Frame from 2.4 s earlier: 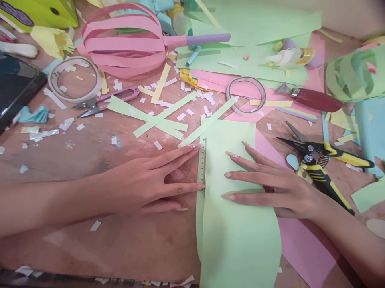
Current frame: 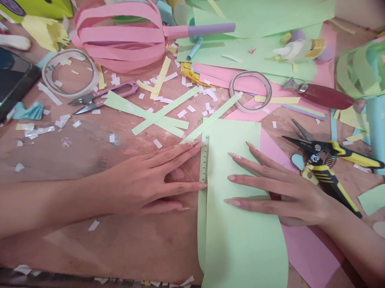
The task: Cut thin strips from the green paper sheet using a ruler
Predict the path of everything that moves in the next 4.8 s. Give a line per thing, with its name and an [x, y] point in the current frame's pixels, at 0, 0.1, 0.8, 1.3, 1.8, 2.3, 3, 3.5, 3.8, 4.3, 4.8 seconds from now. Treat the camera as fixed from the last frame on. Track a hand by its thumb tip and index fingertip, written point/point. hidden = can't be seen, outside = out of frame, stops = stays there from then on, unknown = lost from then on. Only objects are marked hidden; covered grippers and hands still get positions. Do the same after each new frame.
light green paper sheet: [244, 206] [244, 206] [244, 206] [244, 206] [246, 217] [245, 215] [232, 220] [222, 198] [215, 159] [207, 202] [249, 232]
left hand: [180, 199]/[207, 185] [180, 198]/[207, 185] [180, 201]/[205, 185] [181, 200]/[205, 185] [182, 201]/[205, 184] [181, 201]/[204, 184] [182, 198]/[198, 182] [183, 200]/[199, 183] [182, 200]/[189, 188] [178, 198]/[198, 181] [184, 186]/[209, 181]
right hand: [256, 200]/[231, 202] [254, 200]/[230, 202] [249, 200]/[230, 202] [254, 199]/[232, 200] [247, 193]/[230, 186] [249, 190]/[228, 187] [233, 145]/[232, 154] [210, 140]/[242, 138] [204, 124]/[244, 127] [235, 139]/[230, 139] [251, 188]/[230, 185]

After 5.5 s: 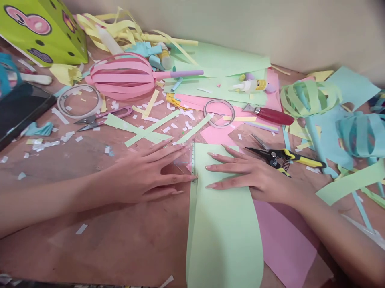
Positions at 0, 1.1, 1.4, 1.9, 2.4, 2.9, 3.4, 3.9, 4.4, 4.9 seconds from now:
right hand: [229, 182]/[212, 188] [226, 186]/[212, 187] [226, 187]/[212, 187] [226, 188]/[212, 187] [226, 188]/[212, 187] [225, 188]/[207, 176] [224, 187]/[207, 175] [224, 187]/[209, 176] [225, 186]/[209, 176] [222, 168]/[206, 168]

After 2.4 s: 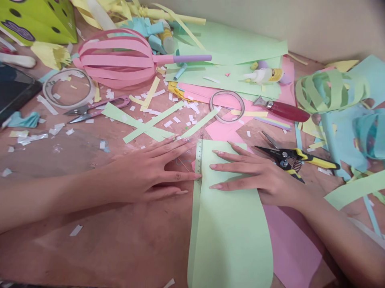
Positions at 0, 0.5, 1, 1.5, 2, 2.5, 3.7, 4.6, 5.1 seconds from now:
light green paper sheet: [233, 214] [236, 216] [236, 216] [236, 216] [236, 215] [228, 217] [214, 156] [233, 200] [231, 199]
left hand: [177, 189]/[202, 178] [177, 186]/[201, 178] [178, 187]/[202, 177] [178, 187]/[202, 177] [178, 188]/[202, 176] [178, 187]/[198, 176] [180, 189]/[190, 180] [174, 188]/[194, 180] [168, 179]/[193, 179]
right hand: [232, 189]/[217, 189] [231, 190]/[213, 177] [230, 188]/[212, 176] [231, 188]/[214, 177] [231, 188]/[214, 177] [229, 169]/[212, 168] [199, 110]/[199, 102] [255, 166]/[237, 178] [228, 167]/[229, 142]

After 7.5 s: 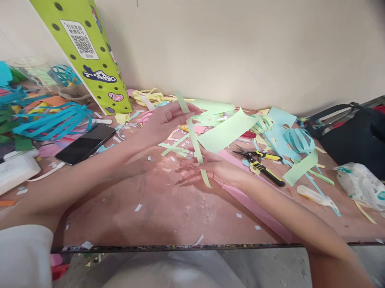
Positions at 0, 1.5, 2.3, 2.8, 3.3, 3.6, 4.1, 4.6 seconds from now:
long thin green paper strip: [194, 138] [186, 139] [184, 134] [183, 134] stops
left hand: [195, 116]/[199, 115] [190, 123]/[187, 132] [183, 114]/[179, 129] [178, 111]/[176, 123] [175, 111]/[177, 120] [177, 112]/[180, 118] [178, 111]/[178, 118] [177, 110]/[178, 114]
right hand: [191, 164]/[186, 149] [185, 149]/[182, 152] [185, 150]/[184, 163] [185, 152]/[178, 157] [185, 151]/[183, 161] [185, 152]/[180, 158] [187, 151]/[180, 155] [187, 149]/[181, 155]

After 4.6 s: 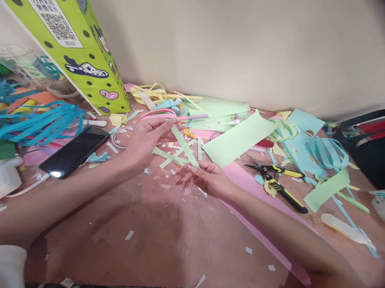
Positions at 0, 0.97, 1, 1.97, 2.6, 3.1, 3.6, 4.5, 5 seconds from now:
left hand: [178, 118]/[180, 121] [182, 121]/[180, 119] [182, 121]/[180, 119] [178, 119]/[180, 122] [175, 118]/[179, 125] [172, 115]/[174, 122] [169, 114]/[169, 126] [173, 115]/[174, 121] [172, 113]/[175, 118]
right hand: [190, 167]/[182, 172] [190, 166]/[183, 171] [190, 166]/[183, 171] [189, 167]/[182, 175] [189, 166]/[183, 177] [189, 165]/[184, 174] [193, 161]/[185, 170] [193, 163]/[184, 172] [194, 160]/[188, 172]

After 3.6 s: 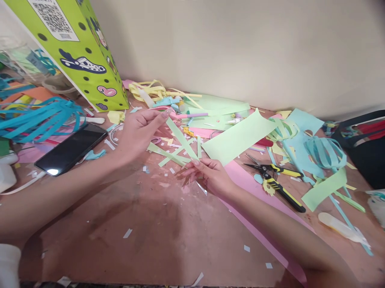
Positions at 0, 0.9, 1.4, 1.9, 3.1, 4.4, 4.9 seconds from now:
long thin green paper strip: [182, 139] [182, 140] [181, 138] [189, 142] [175, 153] [191, 136] [193, 144]
bunch of green paper strips: [170, 156] [170, 156] [170, 156] [170, 156] [174, 157] [190, 139] [192, 144]
left hand: [168, 111]/[169, 124] [172, 113]/[173, 119] [171, 111]/[175, 116] [171, 133]/[168, 136] [168, 163]/[154, 164] [198, 141]/[184, 125] [197, 143]/[194, 131]
right hand: [192, 160]/[185, 169] [192, 162]/[183, 170] [193, 158]/[188, 170] [208, 144]/[214, 162] [190, 135]/[186, 140] [187, 154]/[178, 152] [188, 156]/[179, 158]

